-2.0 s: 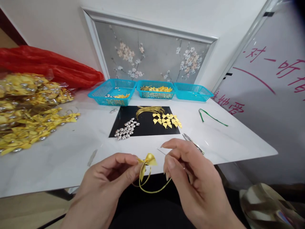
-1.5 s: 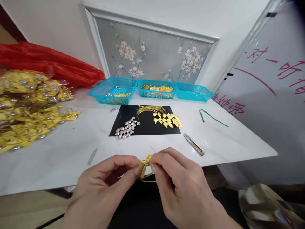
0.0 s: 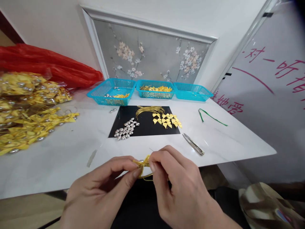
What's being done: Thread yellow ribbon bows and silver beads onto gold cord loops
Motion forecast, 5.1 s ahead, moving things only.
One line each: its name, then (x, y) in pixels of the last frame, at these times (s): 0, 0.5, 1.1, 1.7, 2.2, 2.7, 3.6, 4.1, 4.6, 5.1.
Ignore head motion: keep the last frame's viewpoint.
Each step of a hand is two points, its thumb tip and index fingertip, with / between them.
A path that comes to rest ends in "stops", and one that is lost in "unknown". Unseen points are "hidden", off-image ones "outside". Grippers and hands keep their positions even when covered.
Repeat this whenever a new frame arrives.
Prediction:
yellow ribbon bow with silver bead and gold cord: (142, 164) (143, 164) (143, 164) (140, 163) (142, 164) (141, 164) (141, 166) (140, 168) (139, 171) (138, 170)
thin metal needle: (152, 151) (151, 153) (150, 153) (154, 158) hidden hidden hidden hidden hidden hidden
left hand: (133, 170)/(129, 168) (134, 170)/(129, 167) (132, 168)/(131, 168) (137, 166)/(128, 168) (141, 165)/(130, 163) (131, 171)/(126, 161) (133, 173)/(129, 163) (138, 175)/(131, 164) (139, 176)/(133, 168) (137, 175)/(132, 167)
right hand: (157, 164)/(148, 170) (156, 167)/(146, 172) (154, 165)/(145, 173) (160, 161)/(151, 160) (156, 179)/(141, 188) (163, 168)/(151, 177) (161, 167)/(145, 171) (160, 165)/(141, 171) (157, 166)/(139, 175) (161, 168)/(136, 175)

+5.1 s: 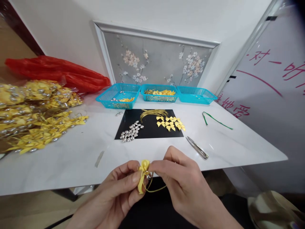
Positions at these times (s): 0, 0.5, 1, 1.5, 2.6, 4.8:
yellow ribbon bow with silver bead and gold cord: (143, 170) (144, 170) (145, 172) (144, 170) (133, 162) (135, 166)
left hand: (142, 175)/(137, 166) (143, 175)/(138, 168) (145, 175)/(139, 170) (144, 173)/(136, 170) (129, 166)/(122, 165) (132, 166)/(129, 167)
right hand: (165, 168)/(142, 174) (165, 166)/(144, 174) (162, 169)/(144, 178) (158, 169)/(146, 167) (150, 178)/(142, 180) (200, 215)/(163, 182)

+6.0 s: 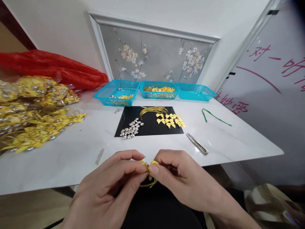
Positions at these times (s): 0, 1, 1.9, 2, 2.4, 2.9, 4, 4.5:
yellow ribbon bow with silver bead and gold cord: (149, 167) (146, 163) (147, 165) (147, 163) (147, 161) (147, 161) (147, 163) (145, 160)
left hand: (139, 172)/(145, 173) (137, 157)/(145, 159) (142, 171)/(148, 163) (141, 170)/(147, 163) (138, 167)/(144, 164) (137, 167)/(144, 161) (146, 165)/(148, 177) (140, 163)/(142, 170)
right hand: (149, 166)/(165, 182) (149, 161)/(157, 173) (152, 164)/(161, 178) (151, 163)/(159, 177) (150, 161)/(159, 175) (150, 161)/(160, 175) (148, 163)/(155, 176) (170, 165)/(159, 148)

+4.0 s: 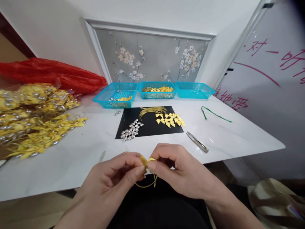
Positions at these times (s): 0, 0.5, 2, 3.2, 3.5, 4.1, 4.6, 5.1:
yellow ribbon bow with silver bead and gold cord: (147, 163) (145, 160) (137, 157) (139, 153) (140, 153) (140, 155) (138, 155) (138, 156)
left hand: (146, 165)/(148, 177) (140, 164)/(142, 170) (137, 156)/(130, 151) (138, 157)/(133, 153) (139, 158)/(134, 153) (141, 160)/(138, 154) (136, 164)/(135, 155) (137, 164)/(135, 157)
right hand: (148, 163)/(154, 176) (167, 165)/(154, 149) (157, 166)/(140, 168) (156, 168)/(143, 171) (155, 165)/(144, 171) (156, 163)/(140, 165) (153, 167)/(140, 167) (153, 164)/(139, 166)

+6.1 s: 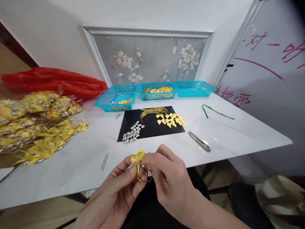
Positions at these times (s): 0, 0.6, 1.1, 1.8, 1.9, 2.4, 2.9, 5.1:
yellow ribbon bow with silver bead and gold cord: (138, 159) (140, 159) (138, 163) (145, 169) (147, 170) (147, 171) (148, 167) (144, 187)
left hand: (138, 169)/(134, 159) (144, 162)/(137, 162) (140, 163)/(133, 163) (144, 167)/(138, 162) (144, 168)/(136, 164) (143, 172)/(137, 163) (143, 171)/(141, 163) (129, 195)/(138, 191)
right hand: (153, 166)/(140, 175) (148, 165)/(139, 170) (169, 157)/(164, 168) (150, 170)/(152, 181) (150, 169)/(155, 180) (149, 170)/(155, 181) (152, 167)/(158, 179) (157, 181)/(146, 189)

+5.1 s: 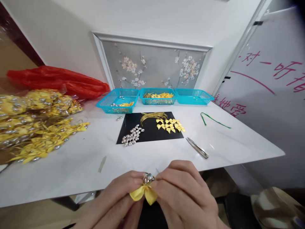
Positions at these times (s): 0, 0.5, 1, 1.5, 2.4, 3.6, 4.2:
yellow ribbon bow with silver bead and gold cord: (145, 190) (147, 188) (144, 169) (146, 172) (145, 174) (146, 170) (144, 171)
left hand: (128, 198)/(139, 193) (126, 204)/(138, 184) (144, 173)/(148, 178) (143, 176)/(146, 181) (144, 174)/(147, 180) (143, 175)/(149, 181) (145, 173)/(149, 182)
right hand: (159, 183)/(149, 190) (159, 185)/(157, 185) (161, 186)/(148, 179) (160, 167)/(150, 174) (160, 168)/(149, 175) (154, 174)/(141, 180) (152, 165)/(148, 175)

